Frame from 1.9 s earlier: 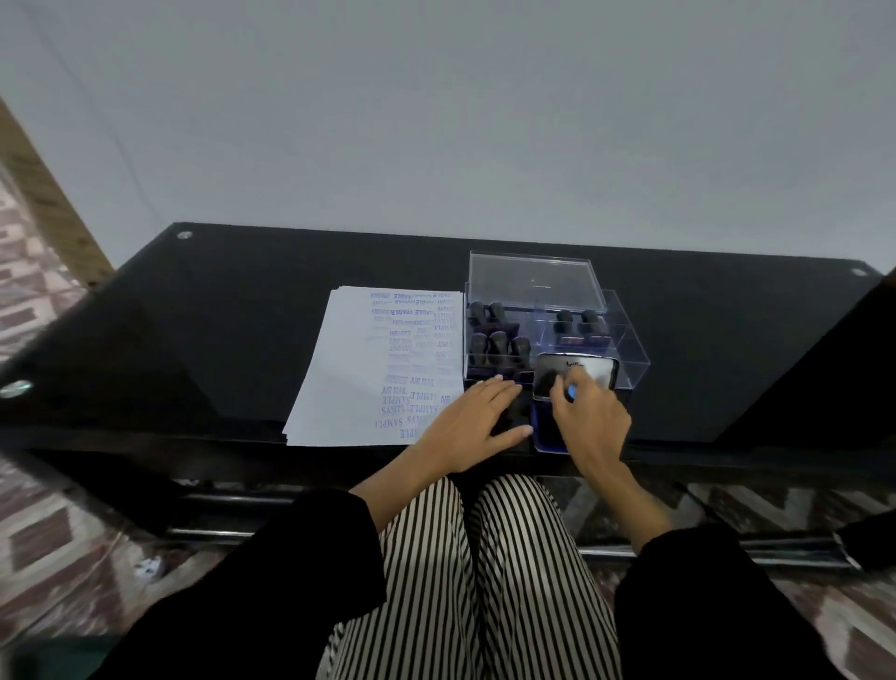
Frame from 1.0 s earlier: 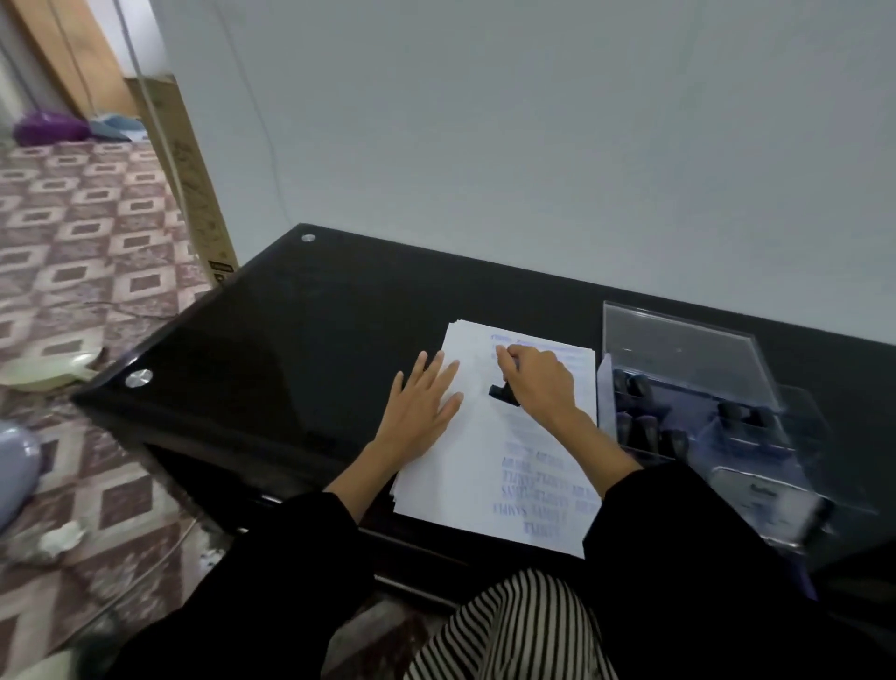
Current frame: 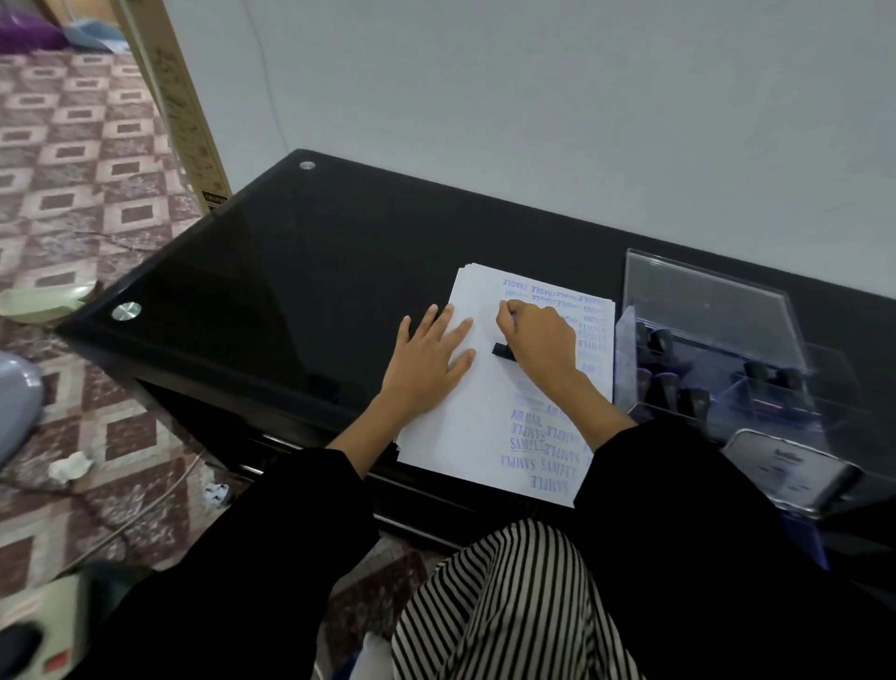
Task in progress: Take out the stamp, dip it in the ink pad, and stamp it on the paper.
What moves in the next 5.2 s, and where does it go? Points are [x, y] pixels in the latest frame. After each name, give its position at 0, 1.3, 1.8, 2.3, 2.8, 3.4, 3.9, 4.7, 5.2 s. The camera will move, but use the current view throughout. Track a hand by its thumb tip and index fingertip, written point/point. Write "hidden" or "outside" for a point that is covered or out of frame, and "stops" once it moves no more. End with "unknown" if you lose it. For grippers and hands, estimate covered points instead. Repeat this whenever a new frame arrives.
black rubber stamp with blue-topped handle: [508, 342] [506, 344] [538, 330] [552, 349] [762, 399] [808, 529] [770, 526] [760, 545] [755, 507]
left hand: [468, 346]/[466, 312] [469, 348]/[466, 312] [470, 347]/[468, 312] [469, 348]/[466, 312] [539, 367]/[539, 343] [740, 554]/[713, 467] [754, 580]/[712, 464] stops
right hand: [511, 299]/[514, 331] [510, 300]/[509, 327] [555, 291]/[549, 322] [558, 313]/[559, 331] [734, 372]/[752, 395] [802, 497]/[806, 512] [775, 493]/[776, 504] [737, 532]/[768, 544] [730, 513]/[769, 525]

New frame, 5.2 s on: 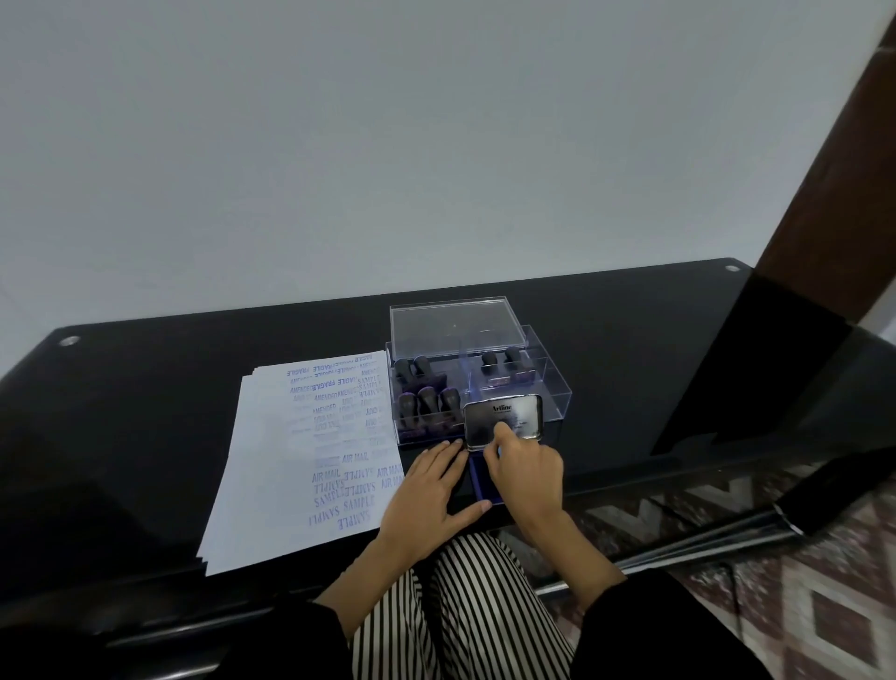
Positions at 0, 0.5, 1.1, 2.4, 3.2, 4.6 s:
black rubber stamp with blue-topped handle: [498, 454] [506, 471] [499, 450] [497, 439] [495, 438] [297, 409]
left hand: [491, 501]/[466, 438] [489, 501]/[467, 437] [493, 503]/[467, 439] [492, 502]/[467, 438] [490, 501]/[466, 438] [237, 431]/[242, 410]
right hand: [492, 467]/[504, 462] [498, 478]/[505, 473] [491, 468]/[502, 460] [494, 422]/[499, 429] [494, 420]/[498, 428] [276, 386]/[300, 397]

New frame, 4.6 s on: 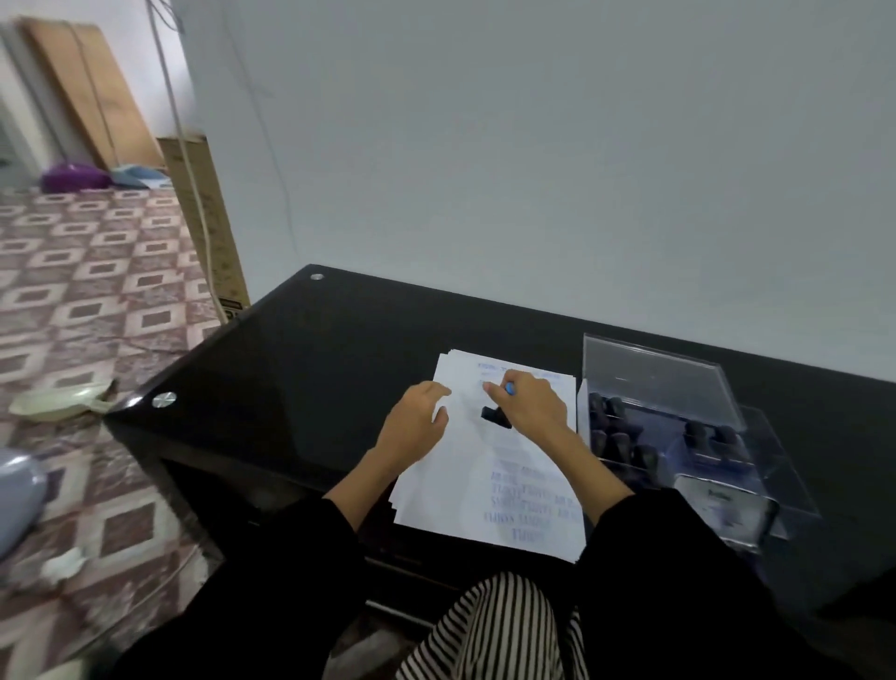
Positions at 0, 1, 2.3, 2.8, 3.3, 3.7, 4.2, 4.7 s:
black rubber stamp with blue-topped handle: [501, 407] [481, 420] [480, 422] [481, 420] [556, 403] [644, 381] [653, 403] [645, 423]
left hand: [441, 405]/[447, 386] [456, 422]/[452, 393] [455, 421]/[453, 392] [455, 422]/[454, 393] [464, 415]/[465, 392] [563, 398]/[570, 374] [623, 391]/[625, 366] [618, 394]/[623, 367]
right hand: [490, 378]/[507, 397] [478, 389]/[485, 406] [481, 391]/[482, 402] [481, 387]/[481, 401] [553, 369]/[567, 390] [647, 356]/[662, 366] [654, 376]/[671, 374] [643, 396]/[656, 389]

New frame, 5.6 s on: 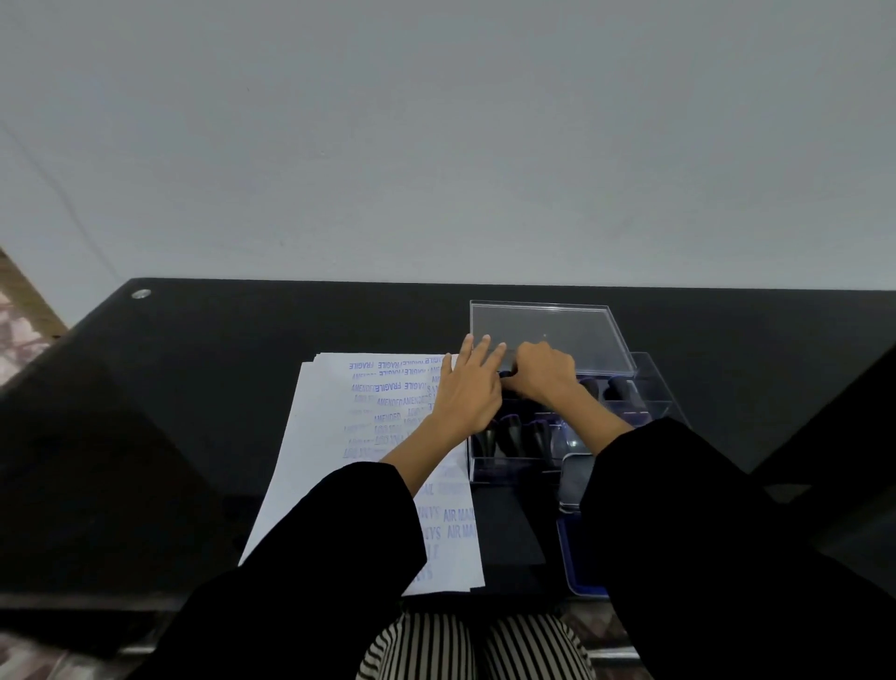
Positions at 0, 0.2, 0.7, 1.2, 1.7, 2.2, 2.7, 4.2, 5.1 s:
black rubber stamp with blue-topped handle: [514, 384] [512, 382] [556, 364] [637, 513] [621, 554] [601, 543] stops
left hand: [491, 371]/[498, 337] [493, 370]/[496, 339] [481, 387]/[489, 353] [529, 544]/[531, 486] [573, 577]/[547, 497] [583, 587]/[550, 500] stops
right hand: [501, 373]/[523, 370] [500, 375]/[525, 380] [550, 343]/[563, 357] [622, 498]/[640, 495] [607, 549]/[636, 538] [597, 527]/[606, 527] [599, 531]/[602, 525] [603, 543]/[604, 533] [601, 543]/[604, 532]

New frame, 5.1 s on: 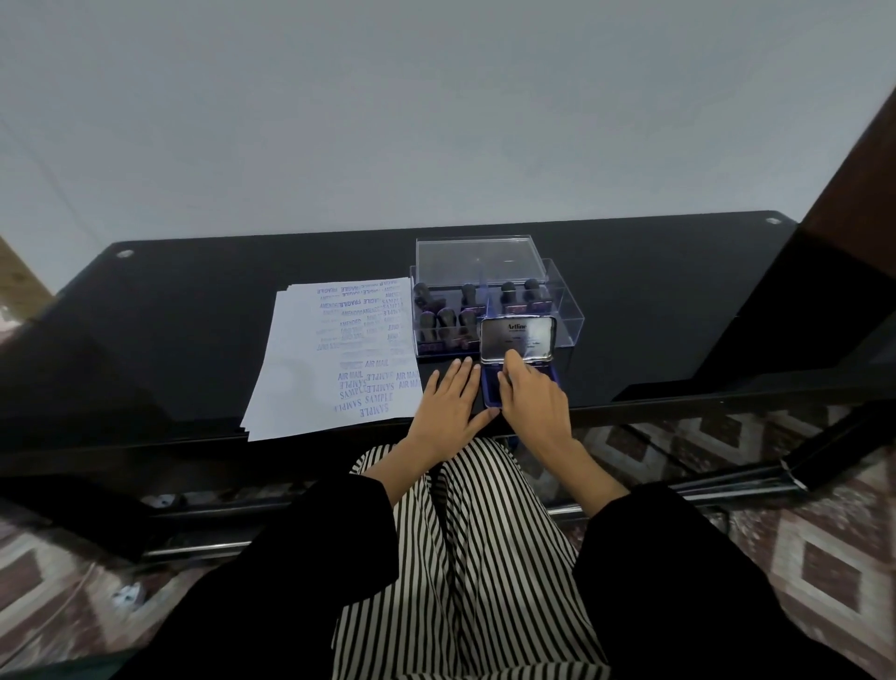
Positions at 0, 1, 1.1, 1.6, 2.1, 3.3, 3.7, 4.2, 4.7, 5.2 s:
black rubber stamp with blue-topped handle: [504, 377] [506, 363] [502, 346] [340, 326] [319, 341] [315, 347] [316, 346] [356, 331] [469, 330] [518, 358]
left hand: [494, 406]/[476, 360] [487, 398]/[471, 349] [452, 369]/[451, 332] [292, 344]/[292, 321] [297, 356]/[289, 332] [298, 357]/[290, 332] [297, 357]/[290, 331] [298, 357]/[291, 332] [429, 365]/[432, 355] [510, 407]/[481, 352]
right hand: [504, 372]/[508, 368] [499, 358]/[512, 361] [488, 339]/[502, 340] [332, 312]/[347, 314] [308, 327]/[323, 328] [311, 329]/[319, 331] [309, 331]/[318, 330] [351, 316]/[363, 319] [452, 329]/[464, 322] [506, 353]/[517, 353]

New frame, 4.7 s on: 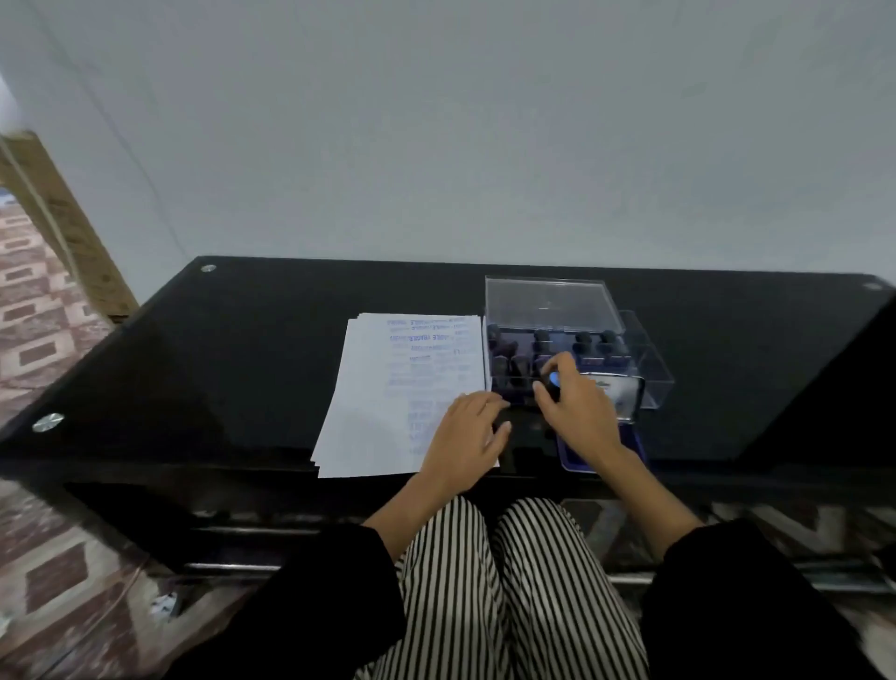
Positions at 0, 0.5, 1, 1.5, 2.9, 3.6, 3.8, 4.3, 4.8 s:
black rubber stamp with blue-topped handle: [553, 384] [603, 420] [597, 424] [597, 422] [592, 416] [598, 436] [591, 415] [597, 424] [594, 417]
left hand: [511, 420]/[509, 405] [592, 472]/[559, 407] [584, 470]/[558, 407] [582, 465]/[557, 408] [587, 469]/[555, 410] [580, 465]/[555, 410] stops
right hand: [535, 381]/[547, 375] [590, 413]/[601, 413] [590, 417]/[598, 415] [592, 415]/[602, 416] [586, 419]/[599, 425] [589, 433]/[604, 440] [591, 403]/[597, 410] [587, 426]/[601, 432] [593, 404]/[601, 412]

